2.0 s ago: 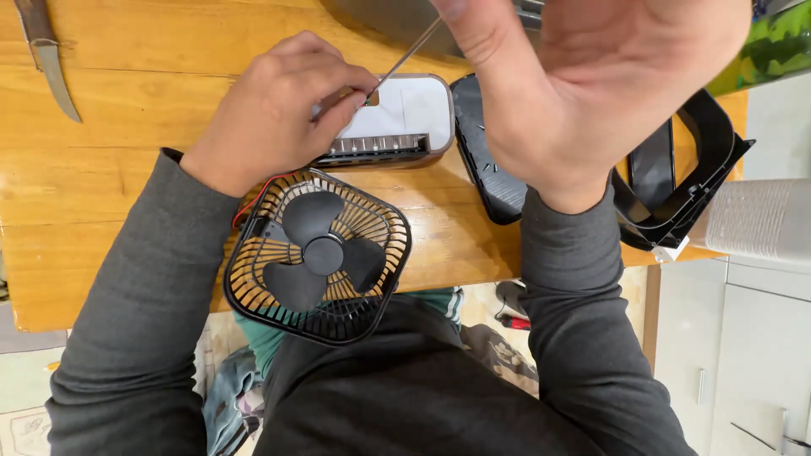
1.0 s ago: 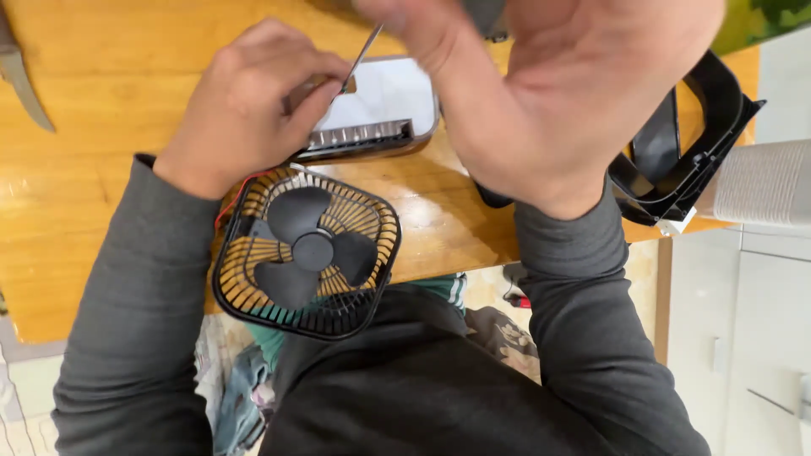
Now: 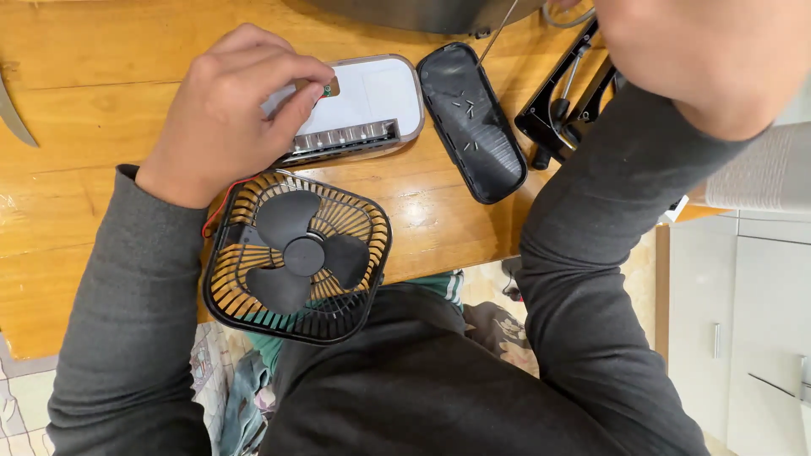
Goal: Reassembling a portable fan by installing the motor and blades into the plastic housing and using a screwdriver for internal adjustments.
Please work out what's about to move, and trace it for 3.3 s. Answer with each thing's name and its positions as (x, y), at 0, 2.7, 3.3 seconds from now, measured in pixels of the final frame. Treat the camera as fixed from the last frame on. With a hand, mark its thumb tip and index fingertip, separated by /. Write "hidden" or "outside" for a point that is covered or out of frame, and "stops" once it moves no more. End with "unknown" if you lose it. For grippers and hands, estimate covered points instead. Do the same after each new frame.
red and yellow screwdriver: (508, 15) hidden (526, 108)
left hand: (315, 80)/(326, 77) (332, 99)/(325, 64) (309, 70)/(317, 36)

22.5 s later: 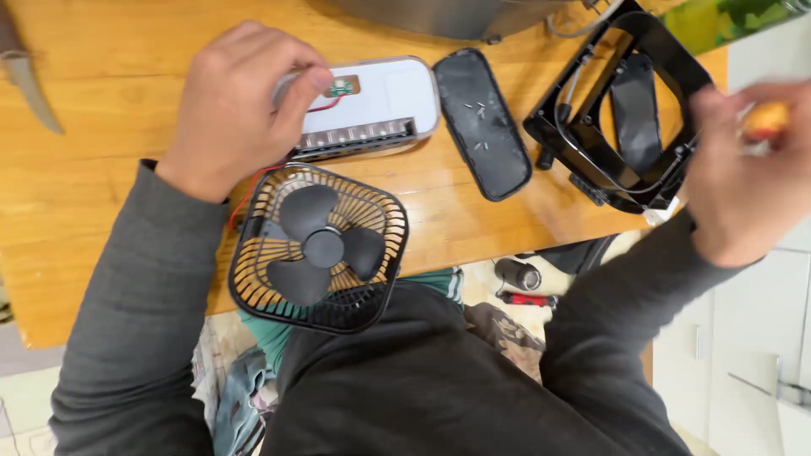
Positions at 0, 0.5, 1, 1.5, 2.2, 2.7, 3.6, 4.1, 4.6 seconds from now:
red and yellow screwdriver: (760, 123) (620, 184) (666, 223) (642, 246) (593, 233) (588, 228) (576, 241) (586, 254) (416, 233)
white fan base with circuit board: (359, 108) (359, 108) (359, 108) (355, 108) (305, 87) (282, 80) (296, 78) hidden hidden
black fan grille with blades: (321, 247) (321, 247) (321, 247) (321, 247) (321, 247) (321, 247) (317, 204) (203, 124) (133, 166)
black square plastic housing frame: (621, 108) (634, 92) (735, 106) (711, 99) (657, 97) (644, 84) (607, 97) (517, 146) (315, 182)
left hand: (326, 70)/(315, 76) (308, 80)/(301, 80) (303, 87)/(298, 83) (329, 129)/(314, 84) (282, 140)/(270, 57) (346, 192)/(320, 154) (294, 141)/(325, 16) (199, 41)/(169, 39) (95, 58)/(45, 73)
right hand: (684, 96)/(707, 124) (594, 169)/(617, 170) (651, 170)/(659, 198) (671, 187)/(656, 241) (615, 185)/(591, 211) (614, 191)/(586, 209) (587, 200)/(566, 215) (517, 239)/(536, 268) (384, 236)/(381, 254)

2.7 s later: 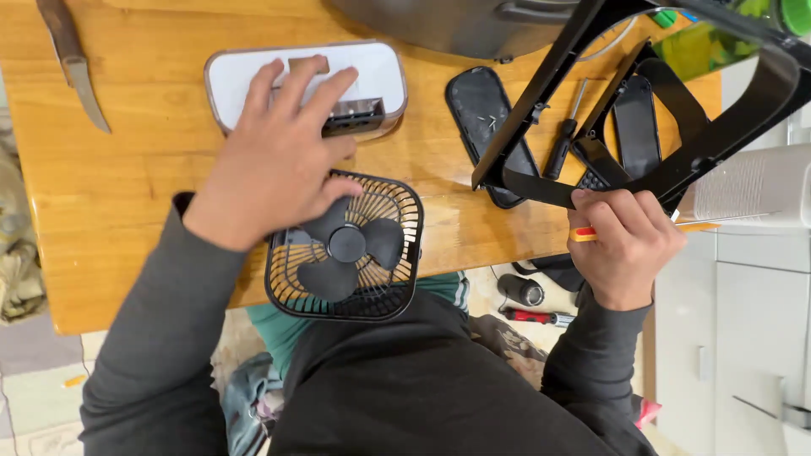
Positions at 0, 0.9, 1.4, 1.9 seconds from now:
red and yellow screwdriver: (587, 234) (576, 246) (584, 256) (425, 233)
black fan grille with blades: (345, 244) (333, 203) (229, 128) (172, 160)
black square plastic housing frame: (636, 101) (603, 113) (520, 154) (331, 183)
left hand: (360, 194)/(337, 157) (312, 146)/(348, 34) (230, 54)/(203, 52) (145, 64)/(100, 76)
right hand: (611, 199)/(585, 216) (585, 208)/(566, 221) (520, 242)/(538, 270) (394, 236)/(391, 253)

